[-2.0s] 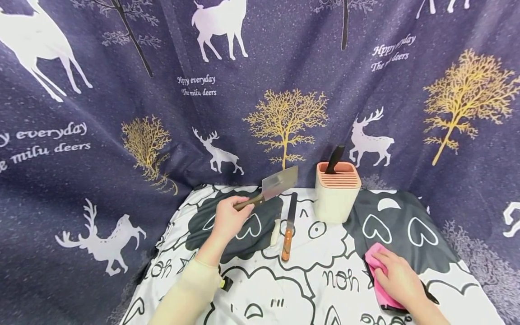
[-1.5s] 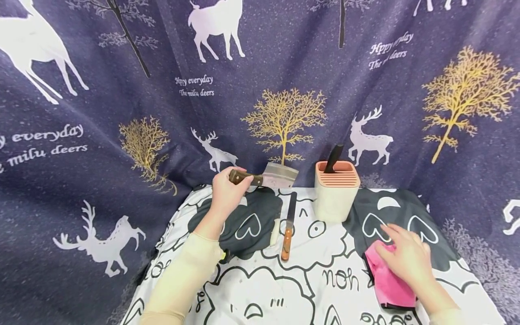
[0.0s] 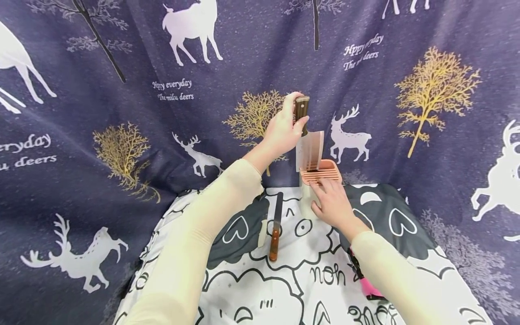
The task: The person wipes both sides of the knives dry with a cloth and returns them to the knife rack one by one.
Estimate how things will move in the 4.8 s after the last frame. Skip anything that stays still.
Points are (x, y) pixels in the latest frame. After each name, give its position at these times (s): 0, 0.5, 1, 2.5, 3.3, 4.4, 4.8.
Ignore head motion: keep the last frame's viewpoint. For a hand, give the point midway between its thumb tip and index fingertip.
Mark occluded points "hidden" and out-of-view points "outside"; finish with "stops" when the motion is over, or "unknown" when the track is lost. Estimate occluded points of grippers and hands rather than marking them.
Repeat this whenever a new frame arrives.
cleaver with dark wooden handle: (308, 141) (317, 144) (315, 156) (316, 158) (313, 162) stops
left hand: (305, 104) (317, 110) (314, 128) (317, 144) (315, 150) (306, 166) (274, 199)
right hand: (312, 192) (312, 192) (312, 192) (312, 192) (312, 192) (312, 192) (321, 206)

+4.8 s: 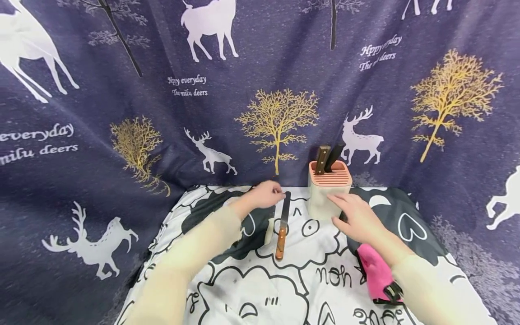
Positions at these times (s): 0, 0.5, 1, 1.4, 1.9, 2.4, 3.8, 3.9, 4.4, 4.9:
small white-handled knife: (271, 222) (271, 222) (271, 222) (270, 222) (271, 223) (270, 223) (258, 231) (258, 231) (268, 226) (279, 224)
pink cloth: (377, 274) (377, 274) (381, 261) (382, 259) (383, 258) (382, 258) (381, 254) (382, 251) (349, 210) (293, 198)
left hand: (283, 198) (268, 222) (267, 230) (266, 233) (265, 233) (268, 233) (264, 244) (265, 244) (276, 240) (287, 235)
right hand: (331, 207) (356, 240) (363, 256) (366, 256) (370, 256) (371, 256) (399, 244) (400, 238) (367, 199) (302, 192)

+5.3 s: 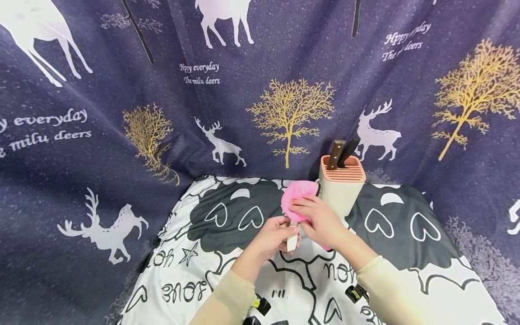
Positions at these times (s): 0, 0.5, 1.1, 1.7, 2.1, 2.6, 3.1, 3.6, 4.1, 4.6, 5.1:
pink cloth: (302, 203) (305, 202) (309, 202) (312, 220) (303, 211) (308, 211) (310, 216) (326, 215) (301, 222) (304, 210) (308, 214)
left hand: (299, 230) (301, 238) (302, 246) (296, 239) (298, 240) (301, 247) (300, 252) (291, 246) (297, 237) (299, 242) (299, 247)
right hand: (297, 213) (301, 210) (310, 200) (305, 203) (294, 219) (305, 208) (311, 206) (325, 197) (294, 222) (299, 211) (307, 203)

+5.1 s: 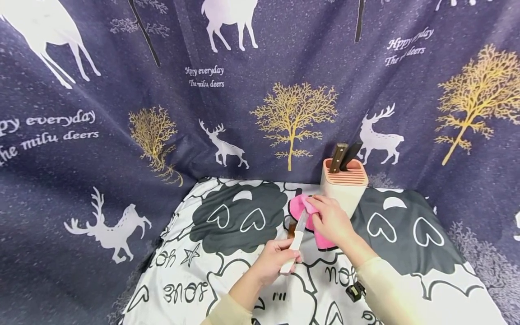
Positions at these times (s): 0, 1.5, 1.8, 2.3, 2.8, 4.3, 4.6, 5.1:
small white-handled knife: (298, 236) (290, 223) (289, 221) (285, 219) (277, 219) (285, 219) (278, 218) (290, 227)
pink cloth: (310, 217) (303, 242) (301, 244) (297, 246) (320, 259) (296, 250) (307, 277) (310, 259)
left hand: (301, 249) (291, 227) (291, 226) (286, 225) (276, 226) (286, 224) (276, 225) (288, 235)
right hand: (309, 206) (294, 232) (290, 242) (287, 262) (315, 239) (284, 267) (295, 265) (302, 238)

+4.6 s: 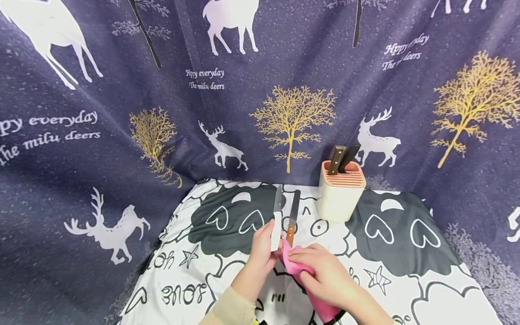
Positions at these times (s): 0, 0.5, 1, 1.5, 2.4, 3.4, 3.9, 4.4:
small white-handled knife: (277, 218) (289, 228) (287, 226) (281, 223) (278, 224) (290, 238) (297, 239) (287, 238)
pink cloth: (306, 277) (309, 260) (298, 267) (304, 278) (334, 229) (302, 222) (312, 218) (330, 226)
left hand: (275, 226) (287, 236) (287, 233) (282, 228) (275, 228) (291, 240) (296, 246) (287, 245)
right hand: (294, 266) (301, 239) (286, 252) (293, 260) (342, 212) (295, 226) (308, 212) (333, 211)

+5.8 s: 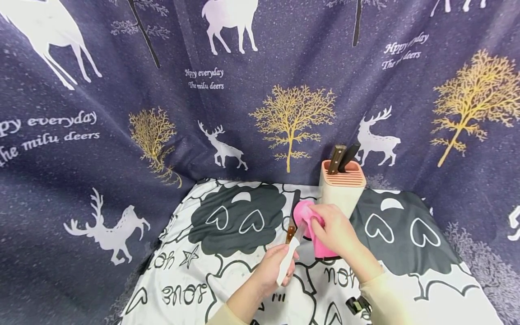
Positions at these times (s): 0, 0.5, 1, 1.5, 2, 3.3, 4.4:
small white-handled knife: (293, 245) (280, 238) (289, 243) (289, 243) (296, 243) (289, 227) (284, 214)
pink cloth: (313, 227) (330, 231) (303, 246) (301, 246) (313, 232) (302, 242) (310, 267)
left hand: (292, 253) (278, 246) (290, 242) (289, 246) (296, 251) (290, 229) (285, 217)
right hand: (311, 215) (330, 215) (294, 234) (292, 234) (310, 221) (292, 224) (299, 258)

